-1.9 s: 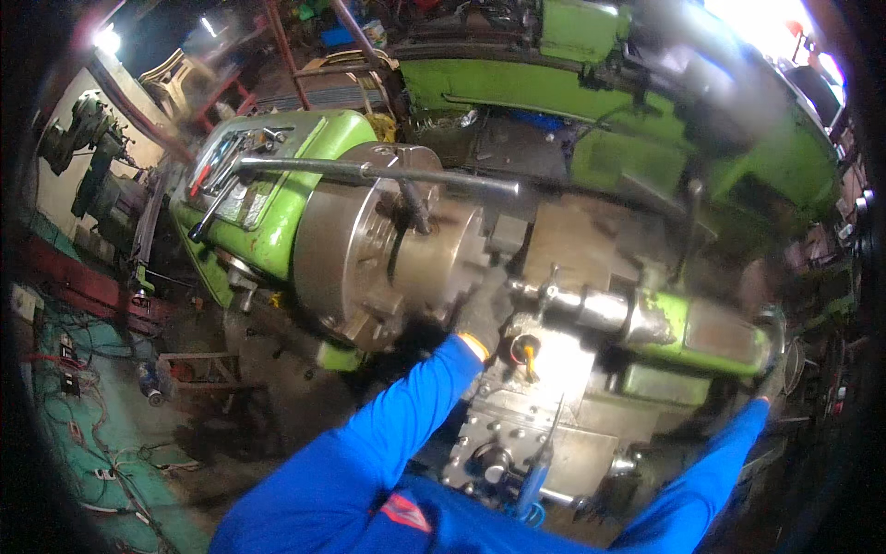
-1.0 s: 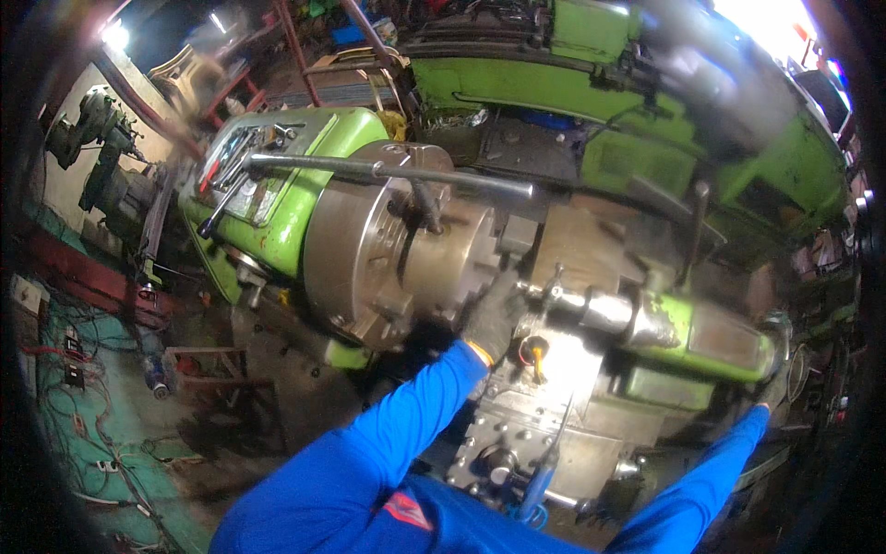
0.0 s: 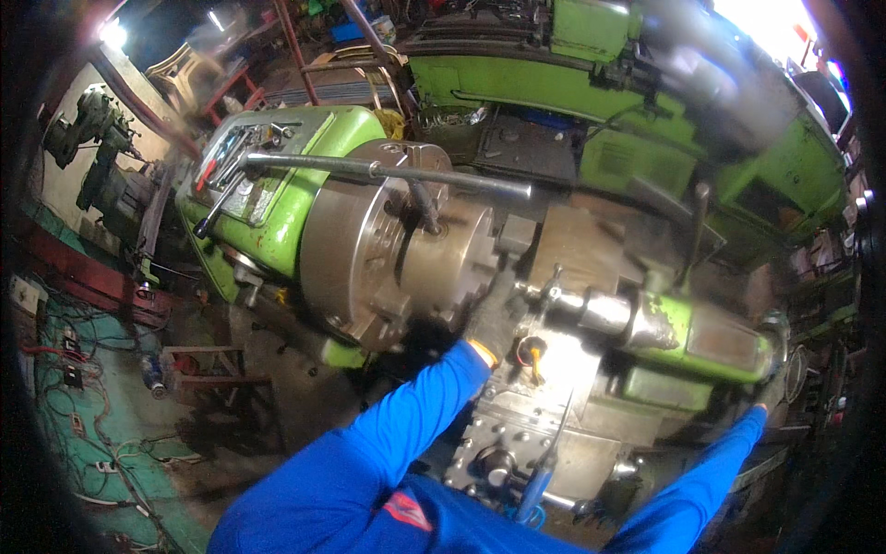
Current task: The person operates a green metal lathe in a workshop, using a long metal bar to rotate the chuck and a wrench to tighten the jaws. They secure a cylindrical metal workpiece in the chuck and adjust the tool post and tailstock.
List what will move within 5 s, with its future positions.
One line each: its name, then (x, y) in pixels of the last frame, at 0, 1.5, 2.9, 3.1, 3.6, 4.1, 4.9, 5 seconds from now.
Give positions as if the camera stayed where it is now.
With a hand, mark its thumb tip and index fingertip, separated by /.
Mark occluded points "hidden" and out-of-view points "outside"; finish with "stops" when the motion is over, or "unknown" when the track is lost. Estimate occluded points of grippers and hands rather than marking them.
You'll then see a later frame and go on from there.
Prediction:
long steel bar: (388, 170) (388, 170) (533, 130) (547, 131) (536, 107) (505, 146) (478, 164) (478, 163)
large lathe chuck: (360, 244) (360, 244) (424, 178) (423, 182) (427, 194) (379, 206) (359, 212) (355, 215)
tailstock handwheel: (777, 350) (777, 361) hidden hidden hidden (776, 380) stops
left hand: (507, 275)/(511, 271) (509, 306)/(517, 299) (548, 187)/(556, 166) (548, 174)/(558, 149) (512, 169)/(502, 162) (466, 176)/(462, 159) (426, 184)/(423, 185) (429, 180)/(423, 181)
right hand: (787, 362)/(783, 362) (764, 383)/(762, 384) (693, 440)/(708, 406) (632, 267)/(635, 224) (535, 139)/(544, 128) (522, 143)/(533, 140) (600, 135)/(601, 132) (608, 143)/(610, 140)

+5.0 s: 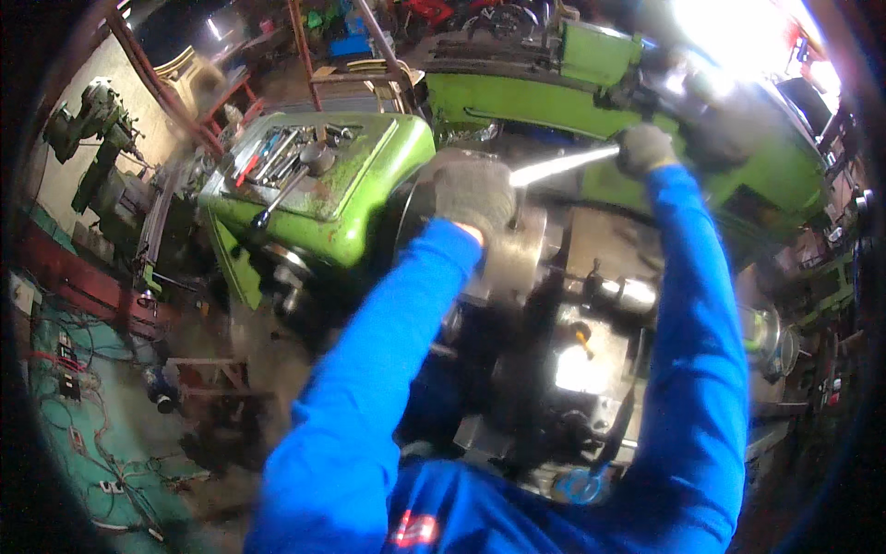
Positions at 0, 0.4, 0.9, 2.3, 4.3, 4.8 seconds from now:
long steel bar: (533, 173) (566, 177) (579, 170) hidden hidden hidden
large lathe chuck: (426, 215) (456, 257) (473, 255) (447, 259) hidden hidden
left hand: (505, 185)/(495, 186) (502, 179)/(494, 178) (514, 182)/(508, 177) (506, 178)/(490, 157) unknown
right hand: (633, 159)/(632, 157) (642, 193)/(652, 184) (704, 346)/(721, 332) (671, 383)/(687, 382) unknown

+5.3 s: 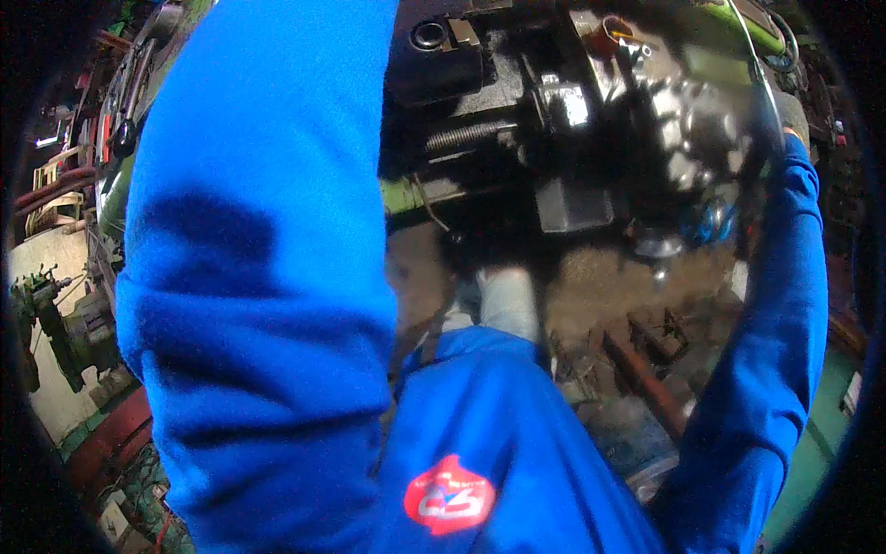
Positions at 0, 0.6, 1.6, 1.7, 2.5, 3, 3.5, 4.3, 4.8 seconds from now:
large lathe chuck: hidden (429, 35) outside outside outside outside (419, 0) outside outside

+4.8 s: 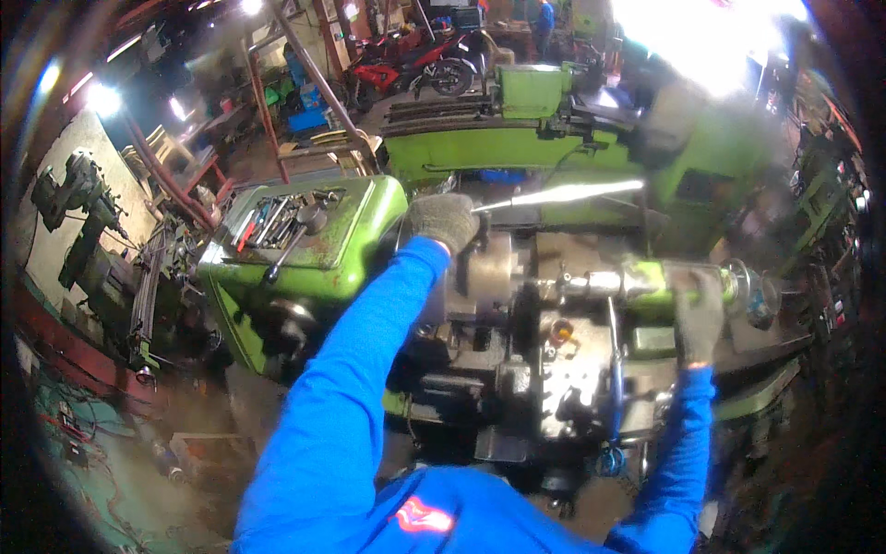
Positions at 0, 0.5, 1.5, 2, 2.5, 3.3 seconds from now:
long steel bar: (533, 198) (538, 194) (548, 207) (537, 211) (522, 200) (537, 201)
large lathe chuck: (443, 291) (433, 295) (460, 238) (456, 233) (446, 295) (451, 291)
cylindrical metal workpiece: (491, 274) (490, 273) (520, 285) (512, 286) (490, 272) (497, 276)
left hand: (483, 210)/(465, 212) (484, 196)/(467, 203) (496, 223)/(495, 221) (492, 226)/(488, 218) (469, 216)/(462, 211) (477, 209)/(473, 200)
right hand: (681, 290)/(699, 274) (640, 196)/(639, 188) (629, 194)/(624, 187) (619, 192)/(617, 187) (593, 196)/(615, 184) (613, 214)/(642, 210)

